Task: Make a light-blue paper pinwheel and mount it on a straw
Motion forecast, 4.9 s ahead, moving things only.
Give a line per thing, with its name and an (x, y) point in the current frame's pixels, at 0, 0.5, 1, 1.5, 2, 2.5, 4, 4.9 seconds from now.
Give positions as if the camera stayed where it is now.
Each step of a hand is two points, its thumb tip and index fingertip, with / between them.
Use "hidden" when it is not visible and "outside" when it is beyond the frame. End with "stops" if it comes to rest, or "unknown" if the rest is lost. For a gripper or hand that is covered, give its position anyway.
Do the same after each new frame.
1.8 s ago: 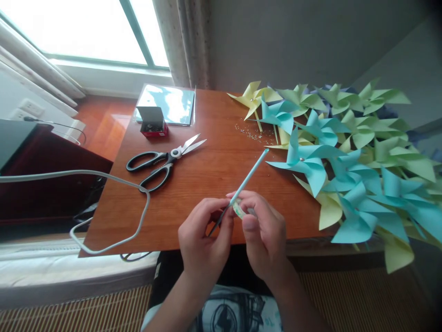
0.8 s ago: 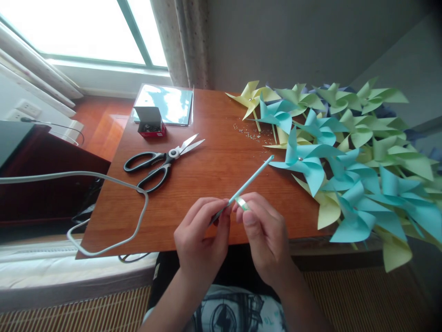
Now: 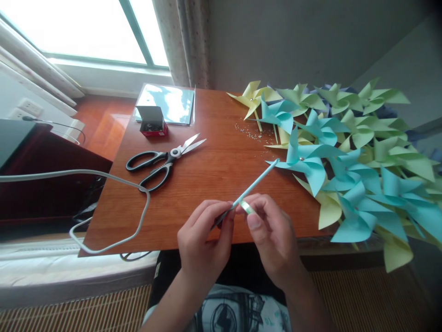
small roll of clear tape: (248, 209) (249, 213) (248, 214) (245, 213) (243, 215) (243, 214) (239, 212) (243, 212)
left hand: (230, 216)/(236, 211) (228, 215)/(240, 199) (229, 217)/(241, 199) (228, 215)/(239, 199) (227, 216)/(235, 198) (228, 217)/(236, 200) (228, 217)/(235, 196) (234, 218)/(237, 202)
right hand: (248, 213)/(244, 220) (242, 218)/(243, 213) (240, 220)/(244, 214) (237, 222)/(238, 202) (235, 221)/(238, 209) (237, 222)/(238, 203) (235, 214)/(232, 206) (243, 213)/(236, 203)

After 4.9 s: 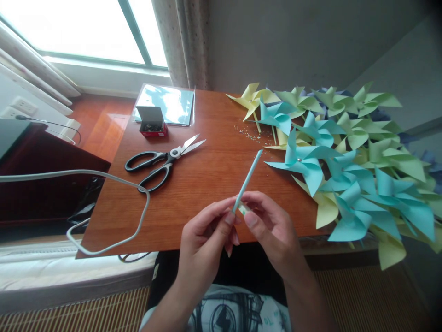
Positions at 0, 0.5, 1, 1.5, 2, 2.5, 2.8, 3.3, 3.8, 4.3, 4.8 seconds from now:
light-blue rolled paper straw: (239, 197) (238, 196) (235, 195) (232, 194) (229, 194) (231, 195) (234, 197) (236, 195) (237, 195) (240, 197) (242, 197)
left hand: (235, 218)/(238, 202) (235, 215)/(237, 199) (234, 215)/(234, 199) (233, 212)/(230, 196) (231, 210)/(229, 194) (234, 210)/(233, 196) (235, 211)/(236, 197) (237, 209)/(231, 205) (237, 212)/(232, 218) (236, 214)/(236, 211) (238, 218)/(238, 212)
right hand: (244, 212)/(236, 203) (248, 214)/(239, 204) (244, 216)/(238, 213) (246, 217)/(246, 209) (244, 218)/(236, 223) (247, 214)/(237, 221) (250, 213)/(240, 222) (250, 216)/(242, 226) (249, 215)/(241, 224) (251, 214)/(244, 222) (248, 218)/(246, 225)

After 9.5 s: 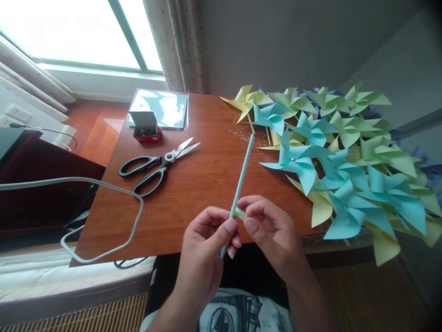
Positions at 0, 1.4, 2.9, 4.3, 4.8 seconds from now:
light-blue rolled paper straw: (236, 196) (238, 195) (237, 193) (242, 197) (249, 198)
left hand: (238, 219)/(233, 222) (236, 216)/(237, 229) (235, 214)/(232, 217) (237, 216)/(236, 225) (239, 215)/(240, 232)

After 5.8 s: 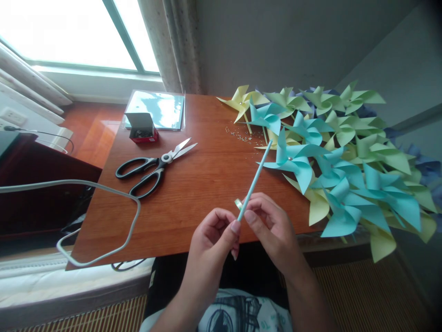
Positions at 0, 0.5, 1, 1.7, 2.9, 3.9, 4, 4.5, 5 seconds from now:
light-blue rolled paper straw: (247, 198) (246, 196) (247, 196) (249, 201) (237, 198) stops
left hand: (242, 220)/(237, 228) (238, 218)/(235, 229) (234, 219)/(234, 233) (238, 217)/(245, 232) (235, 218)/(236, 226) (235, 217)/(240, 230) stops

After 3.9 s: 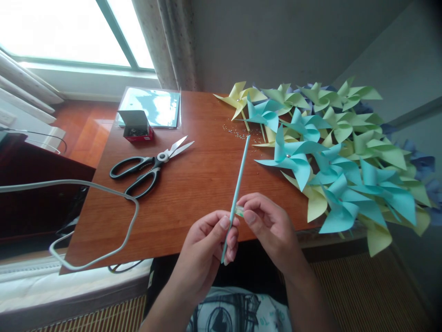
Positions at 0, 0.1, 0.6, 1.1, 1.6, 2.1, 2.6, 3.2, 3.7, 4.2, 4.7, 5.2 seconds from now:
light-blue rolled paper straw: (235, 196) (236, 196) (236, 197) (234, 198) (232, 197) (227, 200) (220, 194) (207, 195) (183, 196) (172, 192) (165, 196) (91, 229)
small roll of clear tape: (240, 212) (240, 212) (239, 213) (238, 212) (244, 212) (240, 215) (235, 214) (224, 207) (199, 202) (197, 201) (186, 204) (149, 249)
left hand: (233, 216)/(239, 229) (233, 216)/(238, 229) (233, 216)/(239, 229) (232, 216)/(239, 229) (230, 217)/(230, 217) (230, 219)/(227, 218) (221, 219)/(219, 215) (214, 214)/(210, 213) (189, 211)/(187, 202) (182, 217)/(178, 207) (176, 214)/(173, 207) (103, 275)/(97, 250)
right hand: (244, 211)/(244, 220) (244, 211)/(244, 220) (244, 211)/(242, 212) (241, 210)/(239, 211) (239, 214)/(240, 210) (232, 224)/(238, 215) (232, 222)/(232, 211) (221, 211)/(221, 200) (195, 209)/(197, 197) (191, 209)/(196, 194) (184, 211)/(186, 197) (152, 201)/(133, 199)

